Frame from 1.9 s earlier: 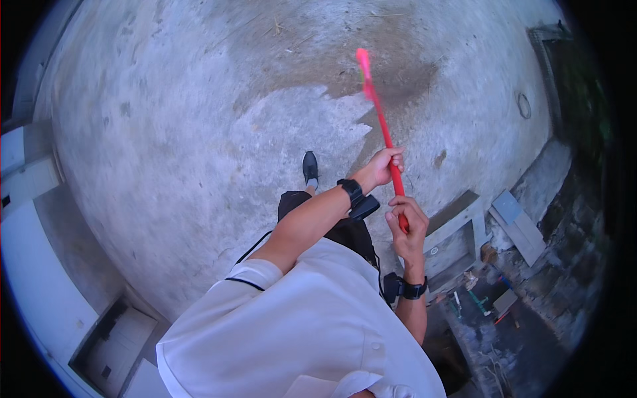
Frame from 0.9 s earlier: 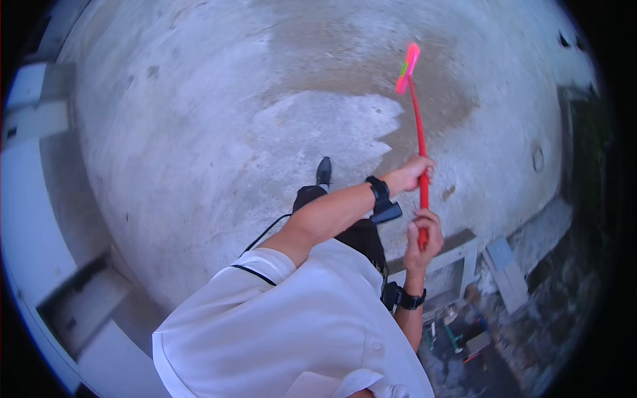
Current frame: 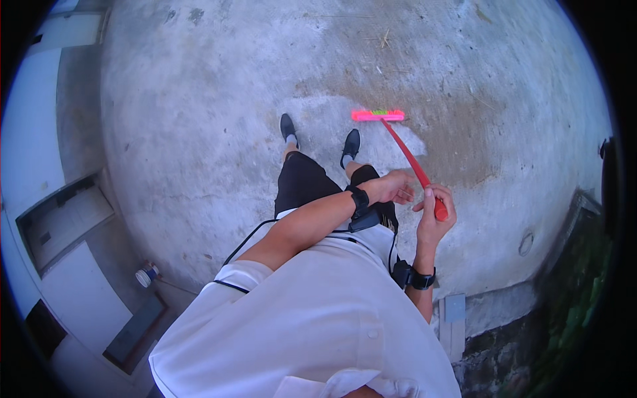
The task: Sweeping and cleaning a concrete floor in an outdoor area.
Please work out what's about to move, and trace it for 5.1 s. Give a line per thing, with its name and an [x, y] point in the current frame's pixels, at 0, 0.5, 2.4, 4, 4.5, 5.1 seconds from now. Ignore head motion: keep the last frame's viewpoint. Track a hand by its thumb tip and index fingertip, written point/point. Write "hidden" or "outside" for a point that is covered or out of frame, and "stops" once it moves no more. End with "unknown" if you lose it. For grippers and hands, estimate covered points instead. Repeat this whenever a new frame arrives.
pink broom with red handle: [409, 156] [409, 160] [321, 141] [334, 155] [377, 122] [338, 264]
left hand: [415, 176]/[419, 183] [408, 172]/[411, 179] [365, 149]/[356, 151] unknown
right hand: [430, 190]/[429, 191] [424, 210]/[423, 213] [357, 174]/[357, 175] [385, 196]/[389, 197] [380, 177]/[384, 177] [376, 271]/[376, 271]

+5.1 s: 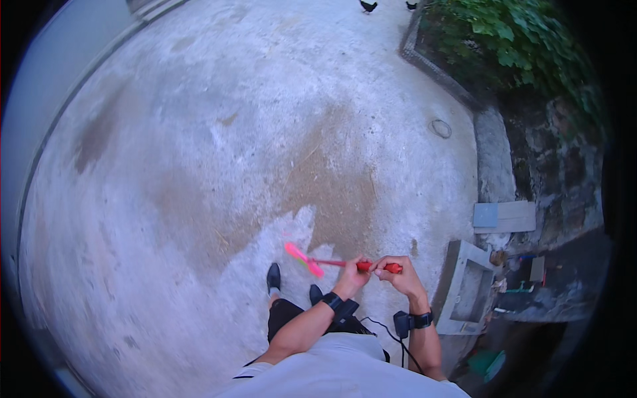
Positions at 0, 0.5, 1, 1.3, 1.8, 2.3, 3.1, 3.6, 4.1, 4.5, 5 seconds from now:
pink broom with red handle: [338, 264] [326, 156] [335, 154] [374, 155] [375, 141] [240, 128] [201, 136] [253, 119] [292, 92] [239, 64] [405, 74]
left hand: [362, 252]/[361, 258] [341, 174]/[335, 181] [349, 164]/[341, 172] [375, 165]/[367, 174] [365, 161]/[372, 152] [267, 138]/[267, 146] [216, 137]/[213, 142] [272, 125]/[267, 130] [291, 104]/[281, 109] [256, 81]/[254, 82] [400, 96]/[392, 95]
right hand: [376, 271]/[376, 270] [350, 224]/[348, 220] [335, 225]/[340, 220] [345, 199]/[347, 197] [347, 163]/[350, 158] [254, 186]/[260, 185] [196, 179]/[204, 181] [225, 171]/[239, 177] [246, 129]/[252, 130] [270, 81]/[281, 86] [382, 85]/[394, 95]

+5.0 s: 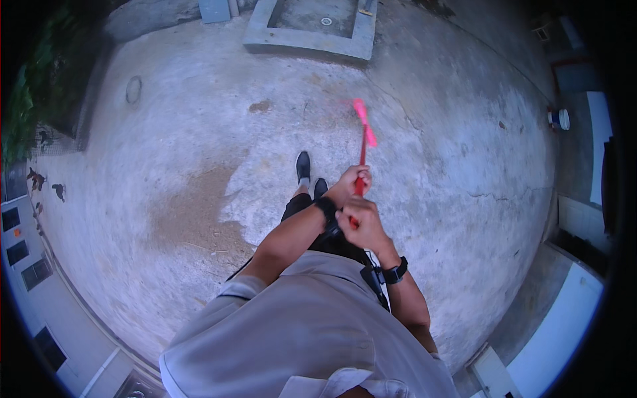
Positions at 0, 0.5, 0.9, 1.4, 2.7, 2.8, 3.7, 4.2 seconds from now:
pink broom with red handle: [362, 159] [267, 131] [297, 105] [354, 78] [359, 30] [363, 28] [262, 35] [340, 38]
left hand: [367, 166]/[360, 170] [274, 142]/[268, 145] [312, 119]/[307, 123] [352, 93]/[349, 96] [362, 52]/[358, 54] [372, 49]/[372, 53] [284, 59]/[285, 59] [362, 67]/[353, 66]
right hand: [340, 214]/[353, 220] [261, 179]/[277, 175] [303, 147]/[322, 148] [332, 105]/[345, 107] [316, 37]/[320, 39] [339, 20]/[344, 26] [306, 53]/[307, 57] [332, 44]/[330, 52]

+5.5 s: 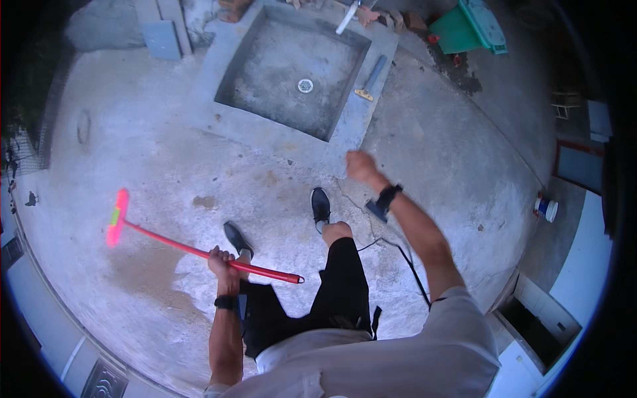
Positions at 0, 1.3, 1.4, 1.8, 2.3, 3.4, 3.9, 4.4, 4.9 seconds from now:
pink broom with red handle: [194, 251] [224, 207] [225, 206] [224, 211] [218, 212] [218, 216] [231, 203] stops
scraper with gray handle and yellow head: [373, 78] [290, 180] [292, 183] [306, 180] [300, 183] [275, 167] [351, 199] [338, 188] [319, 182]
left hand: [215, 247]/[215, 254] [233, 201]/[231, 203] [234, 200]/[232, 202] [231, 206]/[229, 207] [231, 207]/[228, 210] [232, 212]/[229, 215] [242, 196]/[239, 199] [240, 201]/[238, 204] [242, 201]/[239, 203]
right hand: [348, 165]/[347, 163] [300, 178]/[307, 174] [301, 185]/[307, 181] [312, 183]/[316, 176] [305, 183]/[308, 180] [279, 166]/[281, 159] [357, 202]/[360, 198] [344, 190]/[349, 185] [324, 185]/[330, 180]

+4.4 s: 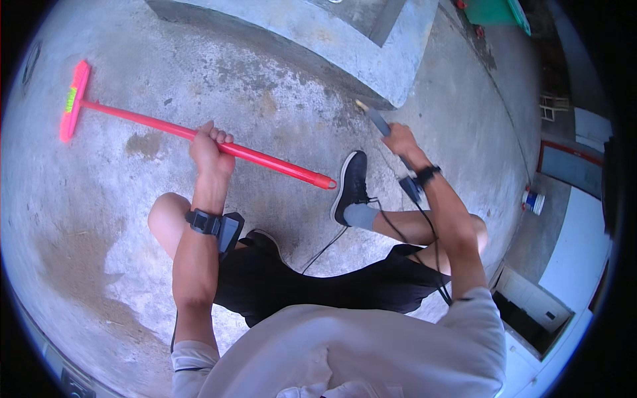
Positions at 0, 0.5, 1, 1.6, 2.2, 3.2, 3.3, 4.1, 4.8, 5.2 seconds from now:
pink broom with red handle: [187, 133] [188, 134] [193, 129] [193, 128] [184, 133] [124, 151] [126, 168] [129, 181] [123, 183] [122, 184]
scraper with gray handle and yellow head: [383, 127] [354, 116] [349, 103] [379, 120] [352, 101] [342, 79] [332, 82] [286, 65] [268, 59] [256, 50]
left hand: [212, 122]/[206, 128] [216, 124]/[209, 127] [223, 120]/[216, 127] [220, 120]/[212, 126] [213, 125]/[204, 131] [150, 137]/[147, 145] [143, 155]/[140, 162] [152, 175]/[147, 179] [152, 181]/[147, 186] [154, 184]/[150, 188]
right hand: [385, 137]/[391, 132] [353, 127]/[360, 122] [348, 116]/[354, 105] [377, 132]/[380, 116] [349, 112]/[354, 99] [351, 99]/[356, 84] [336, 101]/[342, 87] [291, 84]/[298, 70] [268, 78]/[274, 65] [254, 65]/[258, 55]

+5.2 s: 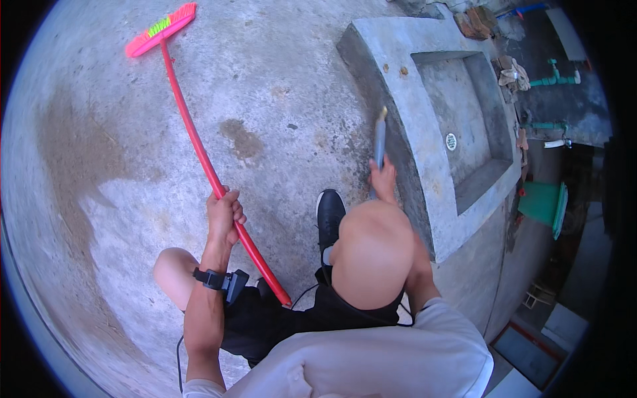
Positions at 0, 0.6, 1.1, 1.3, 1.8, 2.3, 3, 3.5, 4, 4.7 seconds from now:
pink broom with red handle: [205, 162] [212, 168] [213, 165] [208, 163] [203, 172] [208, 166] [211, 166] [208, 166] [208, 156] [214, 136]
scraper with gray handle and yellow head: [379, 145] [385, 159] [381, 136] [360, 106] [340, 93] [347, 85] [373, 132] [340, 77] [457, 100] [441, 92]
left hand: [237, 192]/[229, 191] [241, 190]/[233, 189] [243, 191]/[234, 189] [240, 191]/[232, 188] [234, 197]/[227, 195] [241, 194]/[232, 191] [243, 191]/[235, 188] [242, 192]/[233, 189] [242, 192]/[234, 187] [253, 175]/[245, 174]
right hand: [370, 156]/[376, 149] [375, 175]/[382, 166] [373, 150]/[379, 144] [350, 112]/[356, 113] [330, 100]/[337, 102] [335, 89]/[340, 90] [363, 133]/[366, 134] [333, 81]/[334, 82] [467, 107]/[459, 90] [453, 99]/[444, 87]

